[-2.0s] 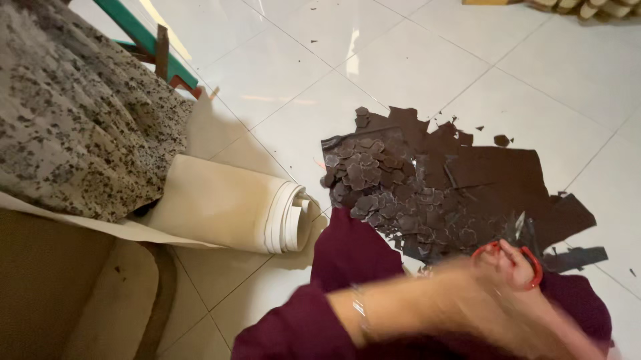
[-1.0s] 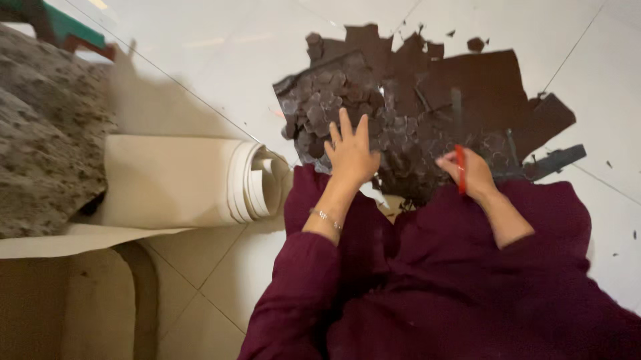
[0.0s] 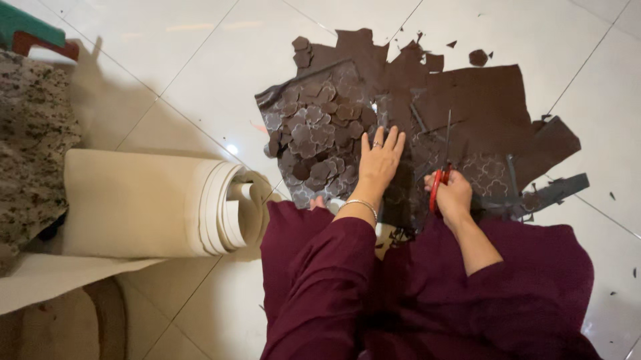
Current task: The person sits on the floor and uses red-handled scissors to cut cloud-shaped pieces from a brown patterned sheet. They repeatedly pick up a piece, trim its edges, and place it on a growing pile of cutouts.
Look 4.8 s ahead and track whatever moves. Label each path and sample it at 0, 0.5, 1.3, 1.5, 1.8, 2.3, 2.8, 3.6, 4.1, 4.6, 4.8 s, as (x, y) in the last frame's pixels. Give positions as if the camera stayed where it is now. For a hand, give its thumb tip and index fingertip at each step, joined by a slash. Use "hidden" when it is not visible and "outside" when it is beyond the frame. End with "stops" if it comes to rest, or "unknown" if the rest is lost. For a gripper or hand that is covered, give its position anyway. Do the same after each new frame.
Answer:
red-handled scissors: (441, 175) (452, 163) (469, 135) (450, 149) (435, 163) (434, 163) (439, 161) (434, 162) (433, 163) (436, 159) (432, 158)
small brown flower-shaped piece: hidden (425, 148) (424, 128) (407, 124) (406, 118) (411, 118) (413, 117) (409, 119) (409, 119) (405, 118) (411, 120)
left hand: (397, 148)/(406, 124) (417, 146)/(410, 140) (427, 130)/(423, 132) (413, 125)/(406, 121) (411, 125)/(405, 121) (417, 124)/(408, 122) (419, 124)/(412, 121) (415, 127)/(409, 121) (415, 127)/(407, 121) (408, 126)/(407, 120) (414, 129)/(411, 122)
right hand: (421, 165)/(428, 166) (430, 159)/(431, 156) (446, 144)/(449, 134) (435, 153)/(426, 147) (424, 166)/(410, 162) (428, 167)/(411, 169) (440, 163)/(424, 177) (437, 165)/(424, 181) (435, 164)/(426, 184) (432, 166)/(415, 165) (431, 169)/(410, 167)

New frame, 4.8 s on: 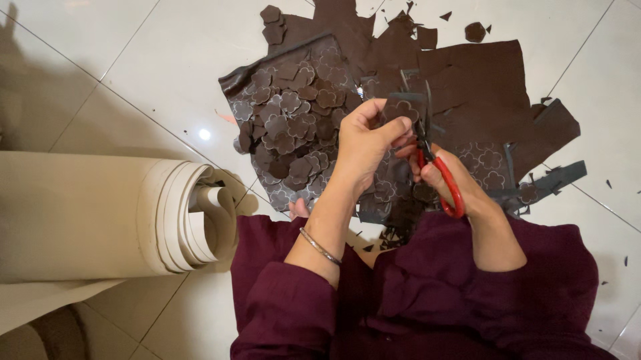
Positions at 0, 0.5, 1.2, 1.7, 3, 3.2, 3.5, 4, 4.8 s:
left hand: (407, 119)/(404, 110) (408, 122)/(404, 106) (405, 122)/(401, 102) (404, 120)/(396, 100) (408, 116)/(395, 100) (409, 115)/(397, 97) (406, 117)/(392, 96) stops
right hand: (428, 168)/(401, 160) (436, 165)/(404, 163) (440, 162)/(420, 174) (437, 160)/(419, 173) (432, 159)/(415, 173) (430, 159)/(415, 171) (424, 158)/(413, 172) (429, 160)/(413, 176) (434, 155)/(417, 166)

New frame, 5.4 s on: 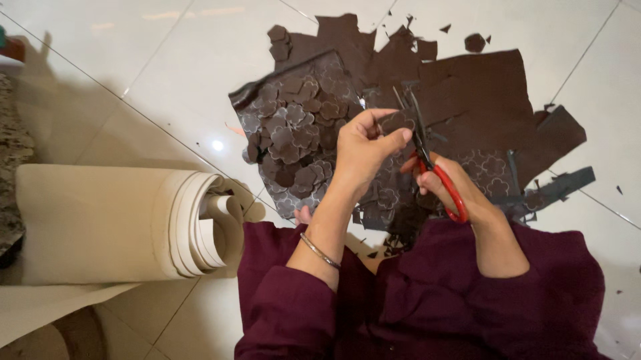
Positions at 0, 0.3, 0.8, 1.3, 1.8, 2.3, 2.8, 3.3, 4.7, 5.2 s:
right hand: (424, 173)/(408, 174) (435, 173)/(414, 178) (439, 174)/(433, 185) (444, 179)/(422, 181) (437, 173)/(421, 184) (438, 164)/(419, 173) (434, 177)/(408, 172) (442, 177)/(422, 181) (440, 173)/(434, 188) (443, 172)/(443, 192)

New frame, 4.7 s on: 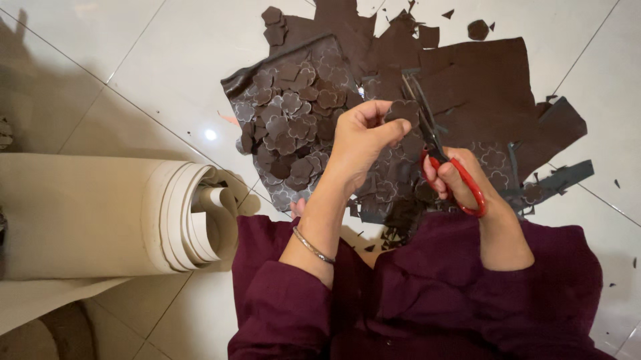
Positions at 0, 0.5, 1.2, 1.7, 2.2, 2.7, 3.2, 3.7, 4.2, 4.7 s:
red-handled scissors: (438, 155) (441, 158) (449, 140) (497, 140) (428, 170) (436, 190) stops
small brown flower-shaped piece: (403, 113) (397, 113) (389, 101) (278, 241) hidden hidden hidden hidden hidden hidden
left hand: (406, 124)/(405, 114) (398, 124)/(400, 115) (393, 110)/(390, 100) (291, 241)/(288, 233) (332, 320)/(339, 315) (325, 330)/(332, 323) (324, 348)/(336, 338) outside/(331, 354) outside/(332, 358) (327, 356)/outside
right hand: (444, 165)/(437, 180) (447, 164)/(446, 185) (445, 132)/(438, 159) (457, 141)/(468, 152) (425, 178)/(443, 151) (448, 214)/(457, 179) unknown

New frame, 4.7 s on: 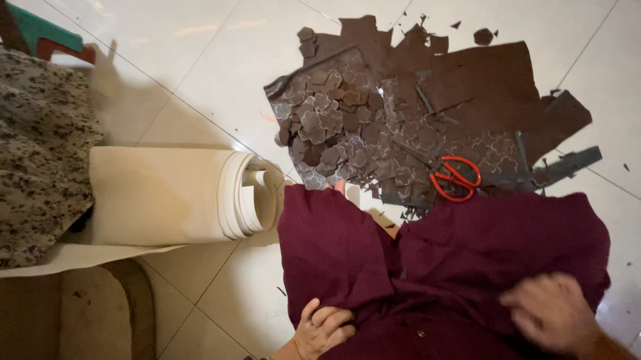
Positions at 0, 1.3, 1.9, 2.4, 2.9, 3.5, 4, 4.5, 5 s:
red-handled scissors: (443, 171) (447, 170) (485, 151) (483, 148) (497, 143) (495, 128) (501, 128) (503, 129) (508, 154)
brown flower-patterned sheet: (482, 120) (482, 120) (482, 120) (482, 120) (482, 120) (482, 120) (482, 120) (480, 99) (507, 93)
left hand: (347, 326)/(351, 330) (344, 306)/(344, 299) (346, 123)/(335, 100) (317, 214)/(228, 292) (390, 102)/(386, 91) (432, 118)/(416, 76) (416, 91)/(414, 60) (448, 79)/(450, 78) outside
right hand: (513, 309)/(504, 289) (433, 173)/(454, 157) (464, 133)/(464, 133) (467, 131)/(466, 135) (474, 123)/(469, 131) (473, 124)/(468, 132) (477, 125)/(473, 133) (476, 119)/(471, 127) (483, 133)/(452, 140)

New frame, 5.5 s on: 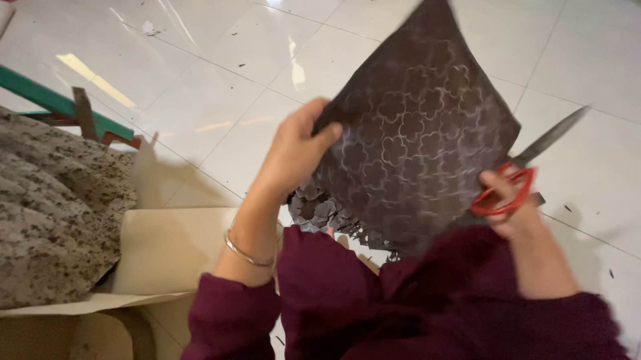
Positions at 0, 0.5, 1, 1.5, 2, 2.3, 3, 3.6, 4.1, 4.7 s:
red-handled scissors: (514, 175) (566, 70) (432, 78) (372, 66) (435, 229) (453, 225) (511, 208) (479, 197) (418, 258) (483, 203)
brown flower-patterned sheet: (416, 135) (417, 103) (425, 131) (383, 204) (298, 187) (339, 185) (388, 171) (337, 202) (333, 261) (375, 193)
left hand: (340, 132)/(345, 122) (343, 195)/(338, 168) (330, 201)/(284, 147) (340, 244)/(350, 213) (318, 217)/(316, 198) (347, 232)/(345, 199) (280, 233)/(287, 180) (225, 250)/(233, 193) (263, 270)/(259, 251) (295, 278)/(291, 249)
right hand: (486, 175)/(501, 173) (526, 70)/(537, 43) (440, 101)/(432, 73) (368, 96)/(388, 75) (431, 247)/(421, 236) (446, 232)/(437, 233) (482, 203)/(507, 188) (442, 208)/(459, 196) (399, 272)/(410, 258) (458, 193)/(473, 179)

